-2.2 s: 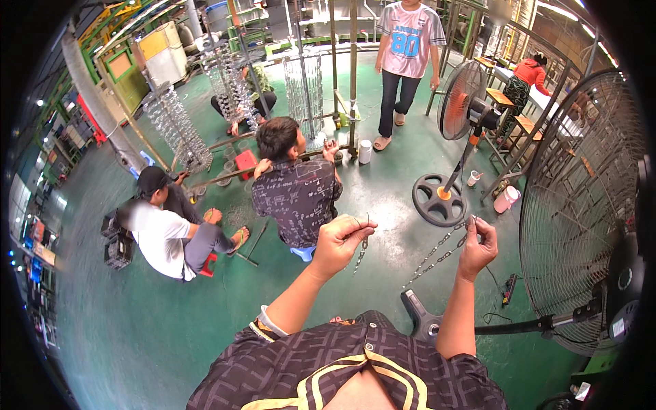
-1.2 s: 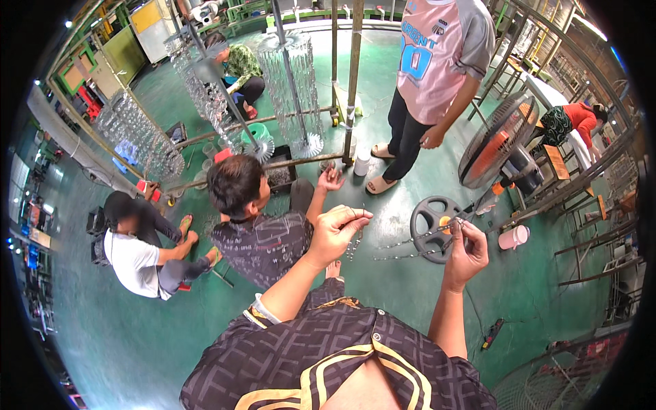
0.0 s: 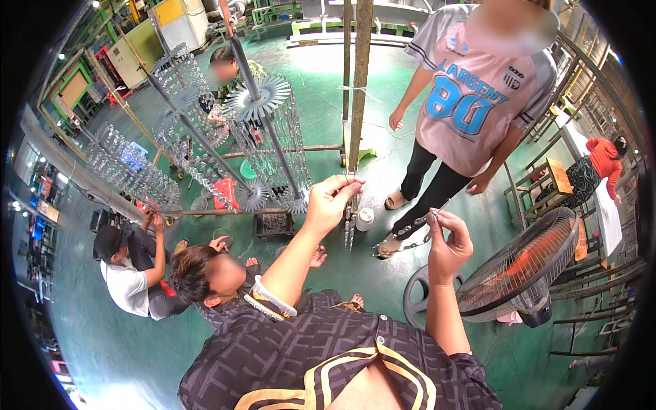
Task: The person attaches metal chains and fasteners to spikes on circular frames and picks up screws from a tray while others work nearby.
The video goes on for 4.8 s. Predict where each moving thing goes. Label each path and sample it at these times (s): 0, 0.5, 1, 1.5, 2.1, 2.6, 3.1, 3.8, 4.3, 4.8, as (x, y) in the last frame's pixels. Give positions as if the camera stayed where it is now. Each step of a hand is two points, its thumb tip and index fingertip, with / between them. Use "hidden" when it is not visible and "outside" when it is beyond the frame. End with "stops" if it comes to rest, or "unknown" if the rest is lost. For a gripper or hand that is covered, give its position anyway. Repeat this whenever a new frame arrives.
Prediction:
metal chain strand on wire hook: (351, 223) (355, 165) (349, 140) (352, 137) (348, 135) (346, 137) (350, 133) (353, 133) (351, 139) (352, 143)
pair of metal chain strands: (406, 236) (410, 202) (388, 156) (383, 136) (361, 120) (359, 121) (365, 120) (385, 137) (402, 153) (413, 162)
left hand: (357, 186)/(360, 181) (360, 129)/(363, 129) (360, 108)/(362, 108) (362, 109)/(365, 110) (360, 114)/(363, 112) (360, 114)/(364, 112) (361, 112)/(364, 113) (359, 107)/(363, 106) (354, 109)/(355, 105) (353, 107)/(354, 103)
right hand: (431, 217)/(438, 221) (429, 174)/(435, 175) (418, 138)/(423, 140) (391, 120)/(396, 117) (370, 108)/(375, 107) (369, 108)/(374, 106) (371, 107)/(376, 105) (394, 119)/(401, 117) (416, 134)/(423, 132) (431, 142)/(440, 140)

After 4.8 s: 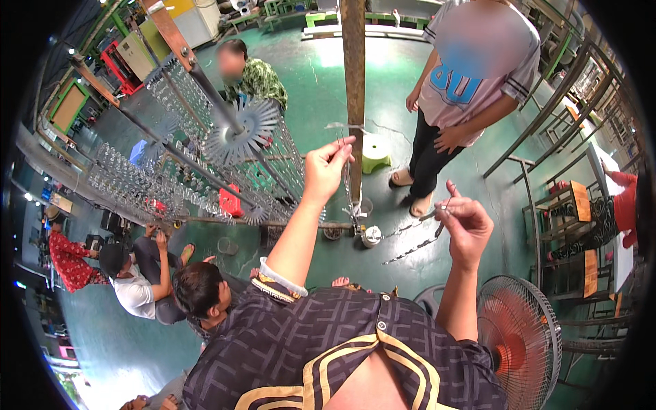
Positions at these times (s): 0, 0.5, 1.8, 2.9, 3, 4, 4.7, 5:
metal chain strand on wire hook: (346, 193) (355, 216) (350, 221) (352, 222) (351, 222) (346, 221) (339, 221) (337, 218)
pair of metal chain strands: (412, 239) (431, 234) (421, 233) (419, 234) (419, 234) (399, 232) (381, 229) (377, 226)
left hand: (349, 147)/(351, 140) (359, 173)/(362, 163) (356, 192)/(359, 181) (356, 189)/(361, 178) unknown
right hand: (440, 212)/(451, 213) (458, 207)/(467, 210) (439, 216)/(451, 219) (437, 214)/(450, 216) (437, 214)/(449, 216) (424, 212)/(437, 212) (415, 208)/(426, 208) (410, 205)/(420, 202)

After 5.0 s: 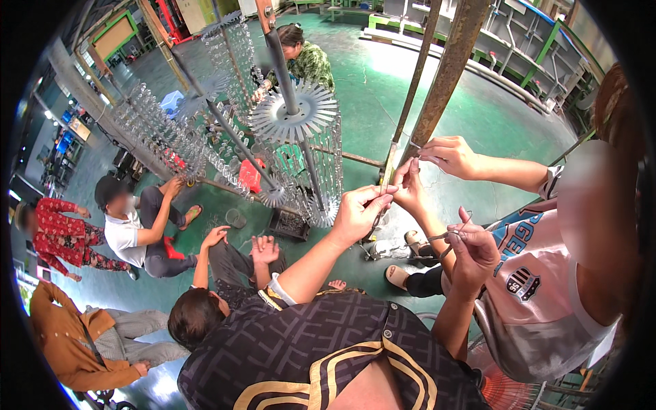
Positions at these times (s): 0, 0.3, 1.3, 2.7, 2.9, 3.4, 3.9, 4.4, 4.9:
metal chain strand on wire hook: (373, 228) (374, 224) (380, 227) (382, 207) (384, 206) (387, 197) (385, 197) (386, 197) (384, 192)
pair of metal chain strands: (415, 248) (415, 246) (421, 249) (420, 246) (421, 246) (421, 244) (418, 242) (419, 233) (407, 208)
left hand: (390, 198)/(395, 189) (387, 196)/(393, 187) (392, 198)/(399, 188) (401, 172)/(404, 169) (407, 168)/(409, 166) (410, 162)/(412, 161) (409, 163)/(412, 161) (406, 162)/(400, 160) (407, 165)/(403, 163)
right hand: (451, 236)/(463, 237) (450, 234)/(461, 235) (450, 237)/(462, 240) (450, 233)/(458, 235) (452, 234)/(461, 237) (453, 233)/(461, 236) (450, 228)/(457, 232) (441, 210)/(447, 210) (422, 183)/(426, 181)

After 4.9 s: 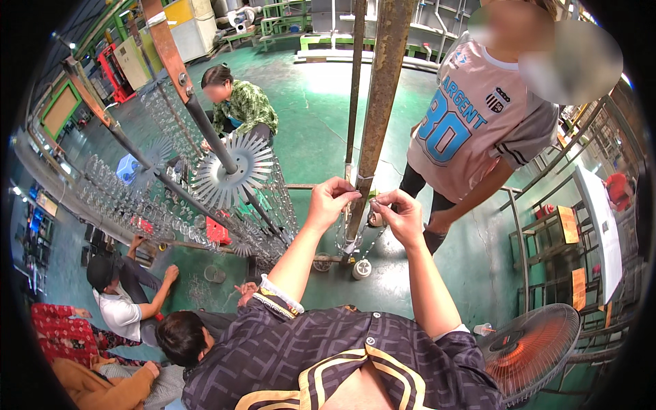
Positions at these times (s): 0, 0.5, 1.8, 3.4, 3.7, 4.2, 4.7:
pair of metal chain strands: (368, 234) (361, 231) (365, 229) (367, 220) (387, 230) stops
left hand: (357, 193)/(353, 192) (353, 197)/(347, 193) (361, 197)/(359, 194) (336, 224)/(332, 214) (319, 320)/(311, 316) (343, 375)/(326, 368) (318, 305)/(312, 304)
right hand: (376, 207)/(379, 204) (366, 200)/(370, 197) (370, 200)/(373, 197) (374, 192)/(380, 189) (389, 201)/(391, 196) (402, 348)/(400, 349) (353, 303)/(356, 301)

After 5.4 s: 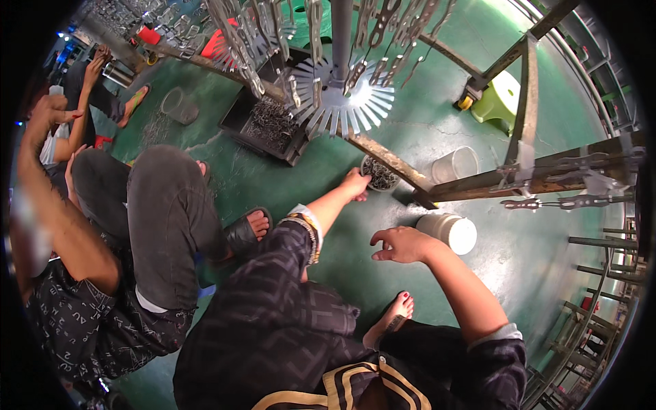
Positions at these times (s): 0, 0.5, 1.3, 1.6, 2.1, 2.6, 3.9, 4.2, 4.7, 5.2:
left hand: (373, 175)/(364, 174) (291, 218)/(287, 210) (298, 175)/(284, 153) (293, 163)/(268, 146) (319, 173)/(308, 157) (327, 226)/(329, 217) (349, 241)/(355, 234) (346, 247)/(349, 240) (313, 222)/(314, 214) (305, 200)/(303, 193)
right hand: (376, 259)/(377, 244) (346, 250)/(347, 236) (281, 286)/(279, 287) (273, 344)/(267, 318) (273, 332)/(276, 301) (260, 337)/(269, 310) (265, 314)/(285, 297) (269, 319)/(285, 300) (266, 331)/(284, 314) (274, 325)/(289, 309)

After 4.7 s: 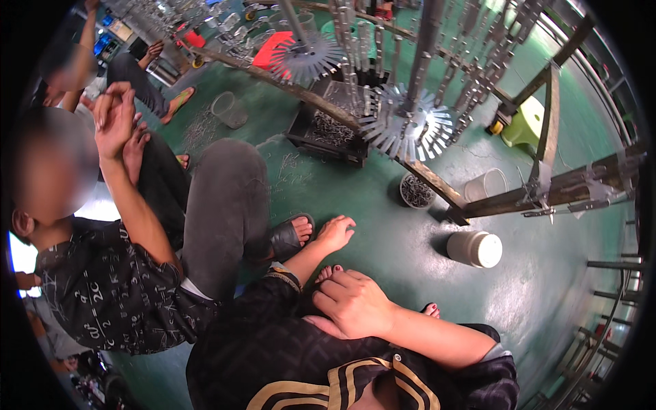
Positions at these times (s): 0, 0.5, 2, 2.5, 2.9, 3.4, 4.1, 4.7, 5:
black tray of screws: (333, 123) (333, 123) (333, 123) (333, 123) (333, 123) (333, 123) (332, 118) (327, 127) (327, 157)
left hand: (352, 232)/(352, 225) (346, 210)/(345, 204) (330, 198)/(325, 186) (286, 193)/(283, 182) (271, 182)/(270, 177) (261, 180)/(257, 175) (330, 153)/(308, 135) (336, 179)/(326, 165) (336, 193)/(327, 190)
right hand: (310, 318)/(328, 303) (317, 314)/(333, 300) (310, 308)/(316, 291) (308, 308)/(312, 293) (317, 319)/(323, 310) (323, 320)/(337, 307) (319, 308)/(313, 298) (315, 310)/(307, 298) (314, 311)/(306, 301)

